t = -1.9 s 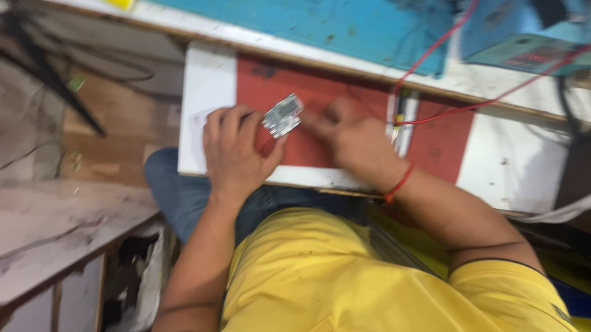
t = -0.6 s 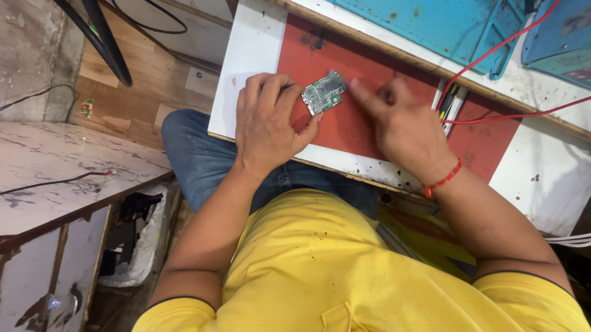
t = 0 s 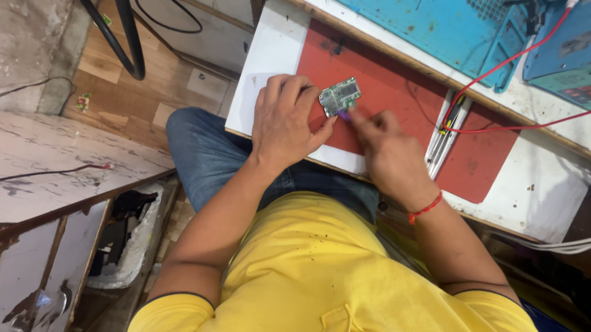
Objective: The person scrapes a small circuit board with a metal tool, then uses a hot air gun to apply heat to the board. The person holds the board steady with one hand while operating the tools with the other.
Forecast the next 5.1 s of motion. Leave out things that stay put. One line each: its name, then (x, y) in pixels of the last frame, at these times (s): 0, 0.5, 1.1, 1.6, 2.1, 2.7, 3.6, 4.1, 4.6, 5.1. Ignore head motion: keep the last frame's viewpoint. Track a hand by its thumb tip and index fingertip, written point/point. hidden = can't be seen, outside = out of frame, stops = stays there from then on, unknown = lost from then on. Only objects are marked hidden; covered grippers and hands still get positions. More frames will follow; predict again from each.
small green circuit board: (339, 97) (342, 95) (347, 96) (346, 95) (347, 94) (331, 91) (310, 75) (325, 74) (343, 85) (347, 86)
purple toothbrush: (344, 113) (361, 92) (343, 111) (356, 98) (362, 88) (328, 109) (330, 79) (344, 64) (354, 75) (358, 88)
left hand: (329, 121)/(318, 91) (333, 117)/(321, 90) (335, 120)/(324, 91) (335, 116)/(325, 89) (336, 116)/(326, 88) (324, 116)/(308, 85) (298, 96)/(293, 68) (312, 94)/(305, 62) (328, 104)/(325, 66) (332, 109)/(325, 78)
right hand: (371, 133)/(357, 101) (382, 126)/(363, 94) (384, 135)/(362, 105) (383, 126)/(364, 97) (386, 125)/(367, 93) (363, 137)/(344, 103) (349, 118)/(336, 86) (371, 104)/(347, 72) (383, 116)/(358, 84) (382, 126)/(360, 93)

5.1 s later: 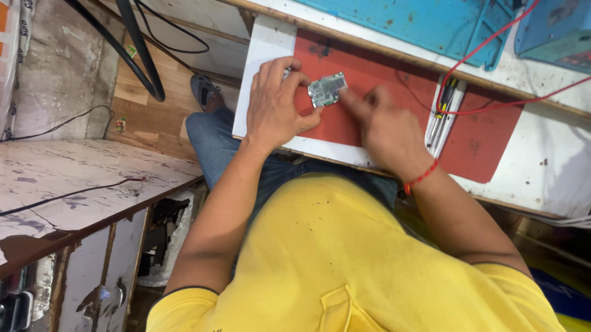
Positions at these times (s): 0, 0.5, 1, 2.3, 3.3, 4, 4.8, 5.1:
small green circuit board: (327, 89) (323, 89) (311, 79) (305, 73) (307, 75) (311, 81) stops
purple toothbrush: (337, 89) (327, 99) (316, 86) (321, 73) (309, 86) (308, 95) (319, 85) (329, 70)
left hand: (317, 111)/(305, 86) (315, 112)/(299, 92) (302, 104)/(287, 79) (300, 93)/(285, 71) (300, 97)/(286, 75) (303, 104)/(290, 76) stops
right hand: (364, 121)/(340, 94) (355, 125)/(335, 98) (350, 110)/(327, 82) (342, 107)/(322, 79) (346, 108)/(321, 78) (343, 115)/(321, 89) (347, 106)/(329, 82) (353, 106)/(332, 78)

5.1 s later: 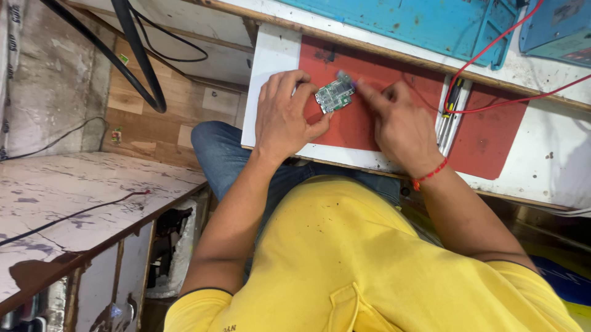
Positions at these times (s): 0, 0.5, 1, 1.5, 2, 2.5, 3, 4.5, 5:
purple toothbrush: (351, 82) (349, 82) (350, 82) (348, 83) (345, 91) (339, 100) (331, 101) (334, 100) (342, 88)
right hand: (377, 118)/(355, 90) (371, 117)/(351, 89) (374, 121)/(350, 91) (372, 120)/(348, 93) (371, 125)/(347, 100) (371, 122)/(349, 102) (366, 118)/(343, 95) (371, 124)/(348, 96) (370, 117)/(348, 89)

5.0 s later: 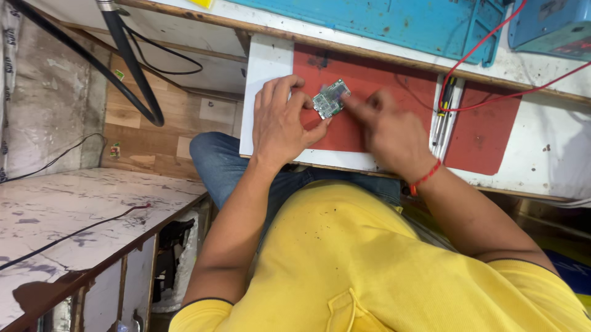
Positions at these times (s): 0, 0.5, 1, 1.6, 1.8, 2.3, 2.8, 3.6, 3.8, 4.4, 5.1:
purple toothbrush: (340, 94) (351, 87) (348, 86) (337, 113) (348, 117) (337, 111) (334, 108) (346, 89) (345, 95) (342, 94) (351, 90)
left hand: (324, 122)/(308, 108) (331, 119)/(315, 95) (329, 119)/(314, 96) (321, 122)/(312, 99) (320, 123)/(312, 101) (326, 117)/(313, 95) (328, 118)/(310, 97) (330, 118)/(311, 98) (329, 117)/(310, 99) (330, 118)/(310, 100) (333, 120)/(316, 105)
right hand: (369, 121)/(345, 94) (375, 122)/(353, 94) (374, 122)/(349, 97) (376, 133)/(349, 106) (380, 141)/(355, 111) (374, 134)/(349, 107) (365, 125)/(342, 101) (377, 119)/(352, 90) (376, 121)/(350, 94) (373, 124)/(346, 99) (379, 125)/(351, 98)

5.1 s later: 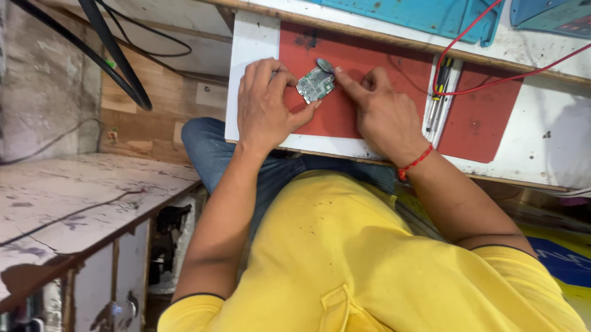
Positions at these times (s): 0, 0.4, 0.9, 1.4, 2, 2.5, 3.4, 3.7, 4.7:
small green circuit board: (316, 85) (316, 80) (310, 80) (310, 82) (301, 82) (297, 84) (298, 82) (299, 80) (305, 77)
purple toothbrush: (331, 70) (320, 83) (323, 80) (318, 78) (320, 77) (315, 72) (314, 67) (313, 76) (310, 89)
left hand: (313, 103)/(293, 86) (313, 104)/(295, 85) (311, 103)/(288, 82) (309, 104)/(287, 73) (301, 106)/(282, 79) (293, 107)/(276, 82) (295, 103)/(276, 78) (295, 106)/(277, 78) (299, 102)/(282, 76)
right hand: (362, 108)/(332, 79) (359, 105)/(328, 76) (356, 100)/(330, 73) (347, 103)/(322, 79) (347, 108)/(319, 83) (343, 105)/(317, 81) (339, 101)/(315, 76) (337, 103)/(314, 80) (343, 108)/(319, 84)

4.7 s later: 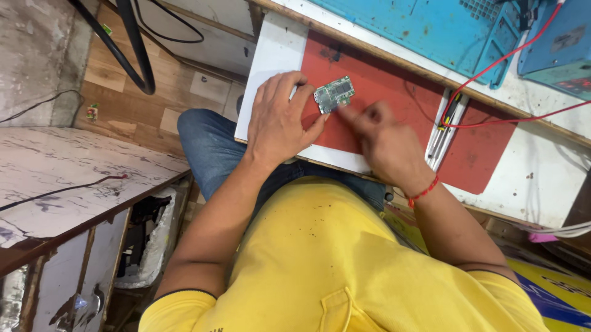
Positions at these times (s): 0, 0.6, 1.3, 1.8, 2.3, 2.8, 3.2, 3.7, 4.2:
purple toothbrush: (334, 106) (333, 101) (327, 112) (336, 100) (344, 91) (345, 89) (342, 98) (342, 96) (356, 97)
right hand: (363, 129)/(344, 103) (361, 127)/(337, 98) (364, 137)/(342, 106) (361, 126)/(344, 99) (361, 125)/(346, 96) (370, 126)/(351, 95) (368, 131)/(349, 97) (368, 133)/(349, 103) (380, 132)/(363, 97)

